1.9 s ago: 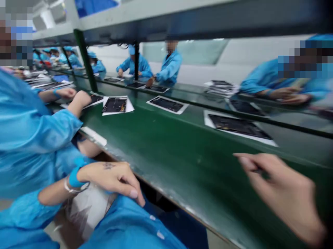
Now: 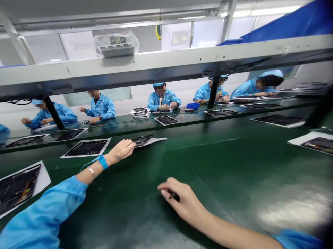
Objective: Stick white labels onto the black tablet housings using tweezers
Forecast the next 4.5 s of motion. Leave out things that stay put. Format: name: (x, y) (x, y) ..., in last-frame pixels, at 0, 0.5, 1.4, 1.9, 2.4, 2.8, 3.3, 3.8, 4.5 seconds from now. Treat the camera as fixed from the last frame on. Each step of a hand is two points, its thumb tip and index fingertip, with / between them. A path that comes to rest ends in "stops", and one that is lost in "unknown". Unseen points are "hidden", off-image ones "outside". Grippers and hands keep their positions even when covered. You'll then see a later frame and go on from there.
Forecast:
black tweezers: (173, 196) (172, 177) (169, 174) (189, 174) (233, 179) (224, 164) (224, 201) (211, 190) (206, 190)
black tablet housing: (142, 140) (141, 162) (139, 247) stops
white paper backing sheet: (148, 142) (154, 162) (173, 233) stops
sheet of white labels: hidden hidden (117, 45) (140, 52) (248, 222) (247, 211) (225, 204) stops
right hand: (164, 189)/(160, 193) (170, 180)/(163, 178) (167, 174)/(162, 174) (184, 156)/(165, 168) (221, 198)/(235, 195) (215, 175)/(211, 171) (213, 199)/(221, 208) (200, 188)/(205, 194) (195, 187)/(205, 199)

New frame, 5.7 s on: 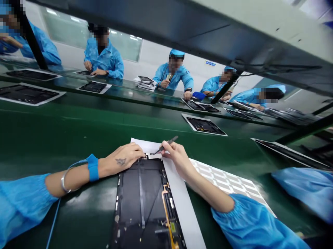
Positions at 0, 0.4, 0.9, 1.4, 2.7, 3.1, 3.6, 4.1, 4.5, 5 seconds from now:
black tweezers: (166, 145) (166, 145) (166, 145) (165, 145) (165, 145) (166, 145) (161, 149) (159, 152) (160, 153) (173, 148)
right hand: (162, 140)/(162, 151) (161, 141)/(162, 151) (160, 141)/(162, 152) (160, 141)/(162, 152) (160, 141)/(162, 152) (159, 142)/(160, 151) (156, 147)/(155, 153) (154, 150)/(151, 153) (154, 153)/(151, 155) (167, 145)/(165, 152)

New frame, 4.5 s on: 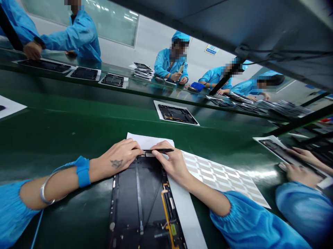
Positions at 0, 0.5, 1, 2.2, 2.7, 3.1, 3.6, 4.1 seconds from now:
black tweezers: (159, 151) (173, 144) (174, 145) (156, 150) (145, 153) (157, 160) (155, 154) (157, 158)
right hand: (152, 151)/(149, 152) (167, 142)/(164, 149) (170, 142)/(166, 148) (160, 149)/(153, 152) (151, 153)/(148, 157) (157, 157)/(150, 157) (162, 155)/(150, 156) (160, 156)/(149, 158)

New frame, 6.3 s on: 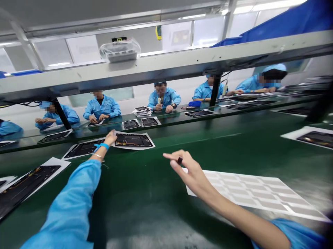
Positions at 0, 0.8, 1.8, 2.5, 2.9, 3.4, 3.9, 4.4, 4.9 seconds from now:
black tweezers: (180, 161) (214, 173) (204, 173) (187, 163) (156, 166) stops
black tablet housing: (133, 140) (151, 228) (151, 228) (153, 232) (149, 225) stops
white paper backing sheet: (134, 142) (137, 228) (137, 228) (125, 234) (117, 225) stops
small white label: hidden hidden hidden (172, 174) (147, 180) stops
left hand: (122, 133)/(119, 132) outside/(165, 237) (191, 198)/(202, 194) (143, 171)/(141, 177) (137, 181)/(144, 185) stops
right hand: (171, 161)/(165, 157) (206, 168)/(206, 172) (196, 169)/(203, 177) (182, 158)/(184, 164) (149, 163)/(154, 171) stops

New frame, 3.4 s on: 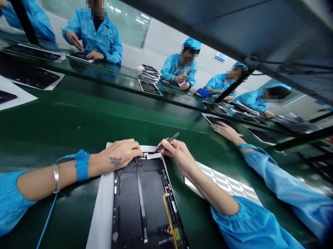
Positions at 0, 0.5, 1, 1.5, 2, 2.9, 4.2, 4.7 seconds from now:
black tweezers: (166, 143) (167, 143) (167, 144) (167, 143) (167, 144) (166, 143) (161, 154) (168, 152)
right hand: (161, 140)/(160, 148) (161, 140)/(160, 148) (161, 141)/(160, 148) (160, 141)/(160, 148) (160, 141)/(159, 148) (159, 141)/(158, 147) (153, 153)/(149, 154) (161, 151)/(156, 155)

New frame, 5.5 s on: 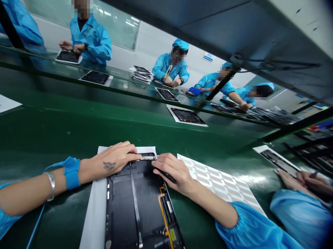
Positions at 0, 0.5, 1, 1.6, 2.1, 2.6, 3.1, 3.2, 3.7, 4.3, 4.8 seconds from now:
black tweezers: (165, 174) (165, 173) (170, 149) (171, 148) (175, 143) (149, 147) (151, 152) (152, 152) (139, 156) (151, 160) (156, 159)
left hand: (132, 157)/(143, 161) (131, 158)/(142, 161) (130, 157)/(144, 160) (132, 159)/(145, 160) (136, 155)/(152, 156) (129, 153)/(139, 160) (128, 154)/(139, 160) (128, 154)/(141, 161) (133, 151)/(132, 158) stops
right hand: (156, 171)/(148, 166) (156, 170)/(150, 167) (163, 146)/(160, 151) (162, 147)/(160, 152) (170, 143)/(164, 144) (146, 149)/(145, 152) (150, 149)/(150, 153) (149, 150)/(149, 154) (142, 157)/(136, 159) (151, 159)/(145, 160) (158, 157)/(151, 161)

